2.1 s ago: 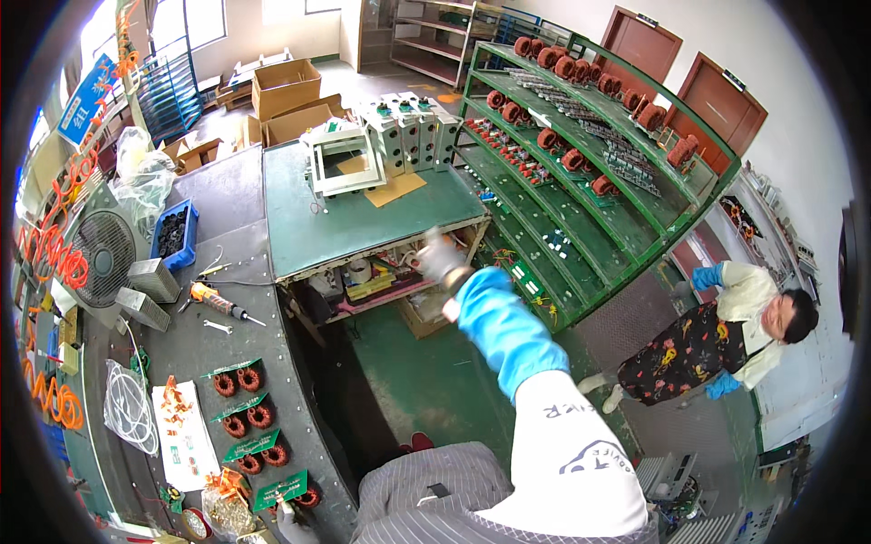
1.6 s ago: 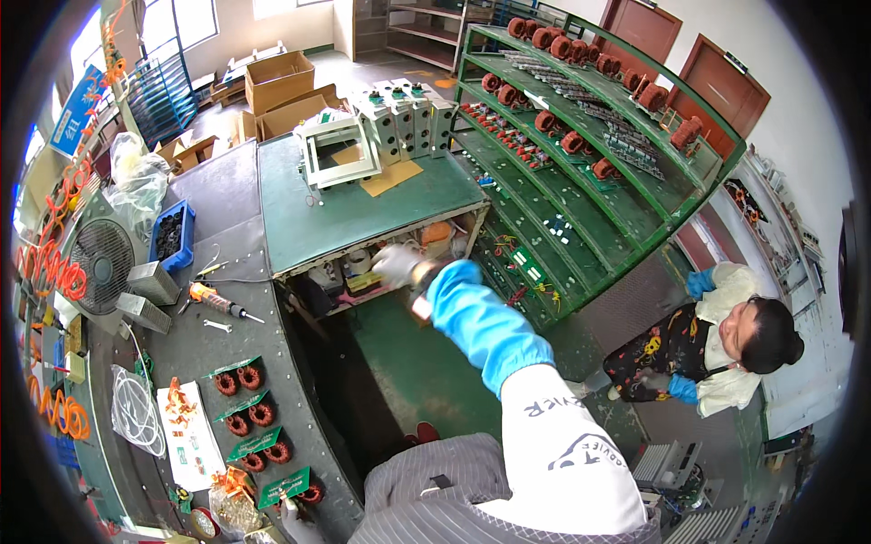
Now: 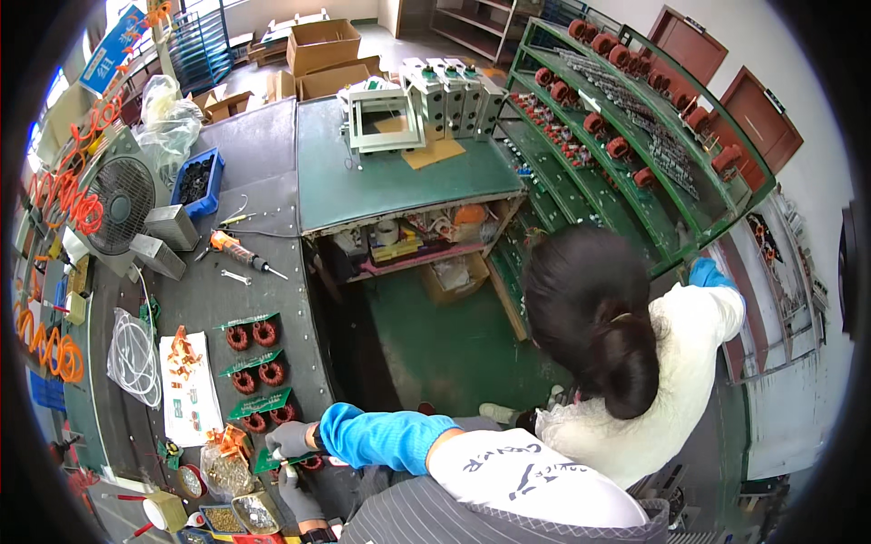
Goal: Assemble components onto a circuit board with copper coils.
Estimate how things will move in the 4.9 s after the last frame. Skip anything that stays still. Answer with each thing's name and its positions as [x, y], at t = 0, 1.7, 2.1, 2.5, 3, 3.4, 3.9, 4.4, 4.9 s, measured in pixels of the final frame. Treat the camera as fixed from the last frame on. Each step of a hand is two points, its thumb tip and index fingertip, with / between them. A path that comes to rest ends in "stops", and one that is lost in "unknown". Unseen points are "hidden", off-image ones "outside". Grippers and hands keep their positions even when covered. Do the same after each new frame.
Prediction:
left hand: [287, 467]/[292, 458] [285, 468]/[296, 464] [294, 466]/[297, 456] [301, 465]/[301, 458] [303, 462]/[303, 456] [304, 458]/[304, 453] [290, 479]/[278, 471] [266, 463]/[259, 454] [272, 412]/[270, 415]
right hand: [282, 456]/[282, 448] [280, 457]/[285, 447] [294, 462]/[292, 450] [289, 446]/[291, 439] [296, 447]/[299, 438] [290, 445]/[287, 438] [245, 488]/[245, 491] [192, 438]/[191, 439] [222, 378]/[221, 383]

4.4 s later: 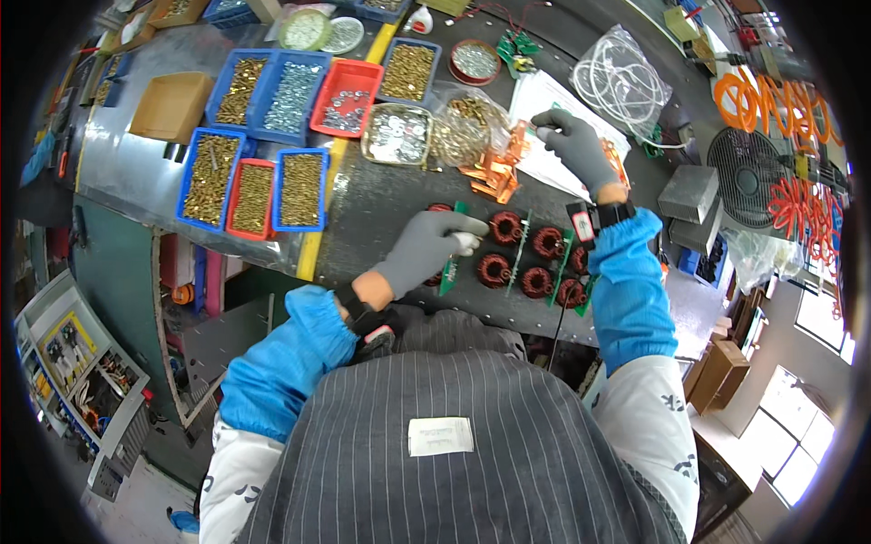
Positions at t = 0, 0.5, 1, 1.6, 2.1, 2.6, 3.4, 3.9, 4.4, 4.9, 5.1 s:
green circuit board with two copper coils: [508, 250] [507, 249] [505, 249] [510, 249] [510, 249] [509, 249] [508, 248] [504, 273] [503, 270] [507, 248] [506, 248]
flat copper strip with hole: hidden hidden hidden hidden hidden [585, 181] [539, 262] [507, 245] [502, 246] [494, 246] [494, 246]
left hand: [468, 237]/[480, 226] [504, 251]/[502, 244] [505, 252]/[505, 245] [520, 256]/[512, 260] [519, 276]/[507, 262] [516, 272]/[506, 262] [511, 274]/[505, 261] [520, 272]/[516, 258] [516, 250]/[507, 254] [504, 249]/[507, 258] [504, 246]/[510, 252]
right hand: [541, 135]/[537, 125] [576, 245]/[571, 231] [555, 211]/[548, 200] [504, 122]/[498, 115] [586, 170]/[584, 168] [580, 148]/[578, 136] [543, 243]/[534, 236] [494, 235]/[486, 233] [487, 234]/[477, 229] [517, 254]/[523, 248] [519, 255]/[525, 249]

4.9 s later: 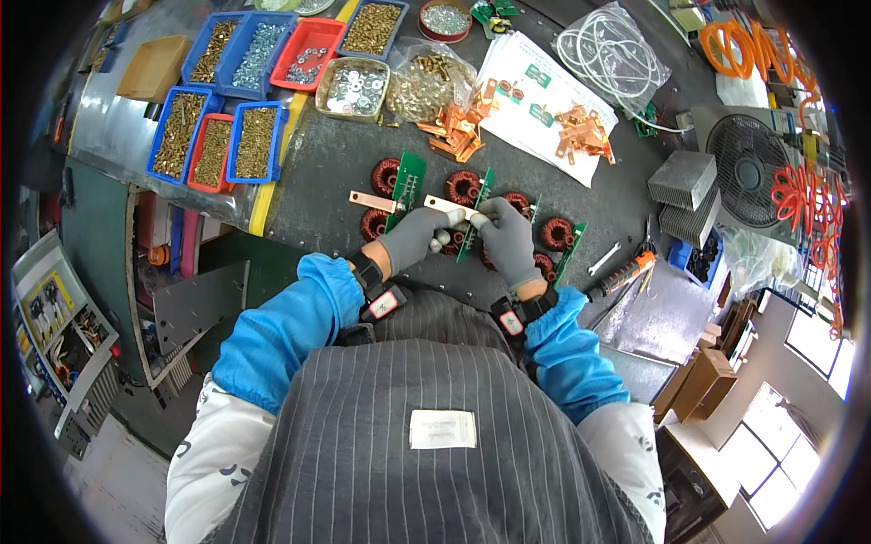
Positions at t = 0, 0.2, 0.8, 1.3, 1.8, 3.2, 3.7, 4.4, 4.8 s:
green circuit board with two copper coils: [465, 211] [465, 211] [464, 237] [468, 212] [467, 212] [467, 240] [471, 210] stops
right hand: [475, 217]/[484, 213] [477, 218]/[486, 214] [380, 84]/[378, 85] [500, 211]/[501, 205] [486, 228]/[489, 219] [314, 71]/[314, 76] [439, 90]/[438, 79] [486, 228]/[488, 219] [485, 227]/[485, 216]

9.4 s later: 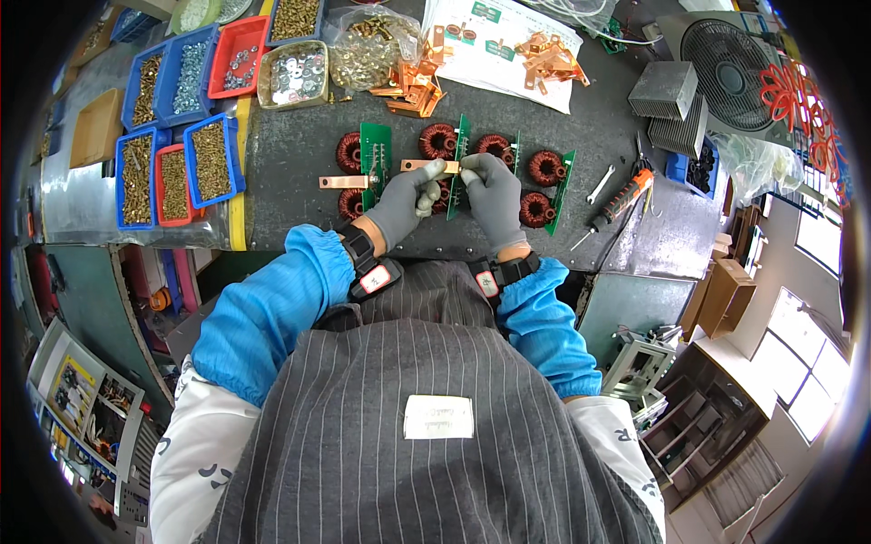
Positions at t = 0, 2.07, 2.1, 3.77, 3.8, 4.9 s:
right hand: [467, 173]/[467, 164] [481, 163]/[477, 156] [485, 162]/[480, 155] [467, 164]/[469, 168] [466, 164]/[470, 167] [479, 152]/[479, 150]

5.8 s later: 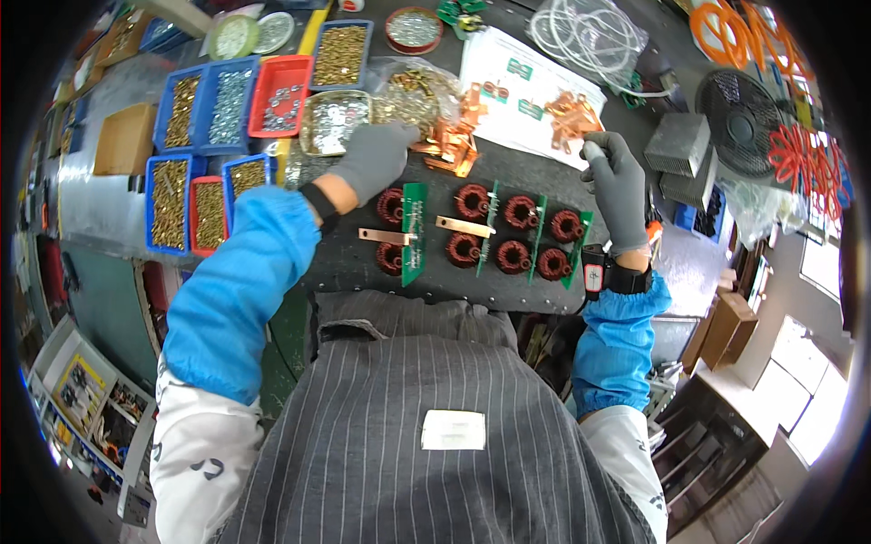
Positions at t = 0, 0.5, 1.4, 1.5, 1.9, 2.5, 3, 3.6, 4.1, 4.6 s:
flat copper strip with hole: hidden hidden [601, 135] [596, 133] [588, 123] [552, 256] [530, 259] [525, 256] [513, 253] [521, 249]
left hand: [405, 149]/[409, 143] [526, 241]/[527, 234] [519, 239]/[515, 237] [517, 240]/[513, 241] [527, 246]/[520, 241] [524, 240]/[525, 243] [526, 236]/[523, 241] [535, 243]/[526, 246] [519, 252]/[517, 245] [522, 258]/[516, 251]
right hand: [588, 146]/[585, 144] [613, 212]/[610, 208] [610, 146]/[608, 141] [608, 133]/[606, 128] [591, 116]/[597, 114] [543, 262]/[543, 264] [538, 261]/[532, 259] [535, 255]/[528, 255] [541, 245]/[539, 236] [537, 248]/[532, 243]

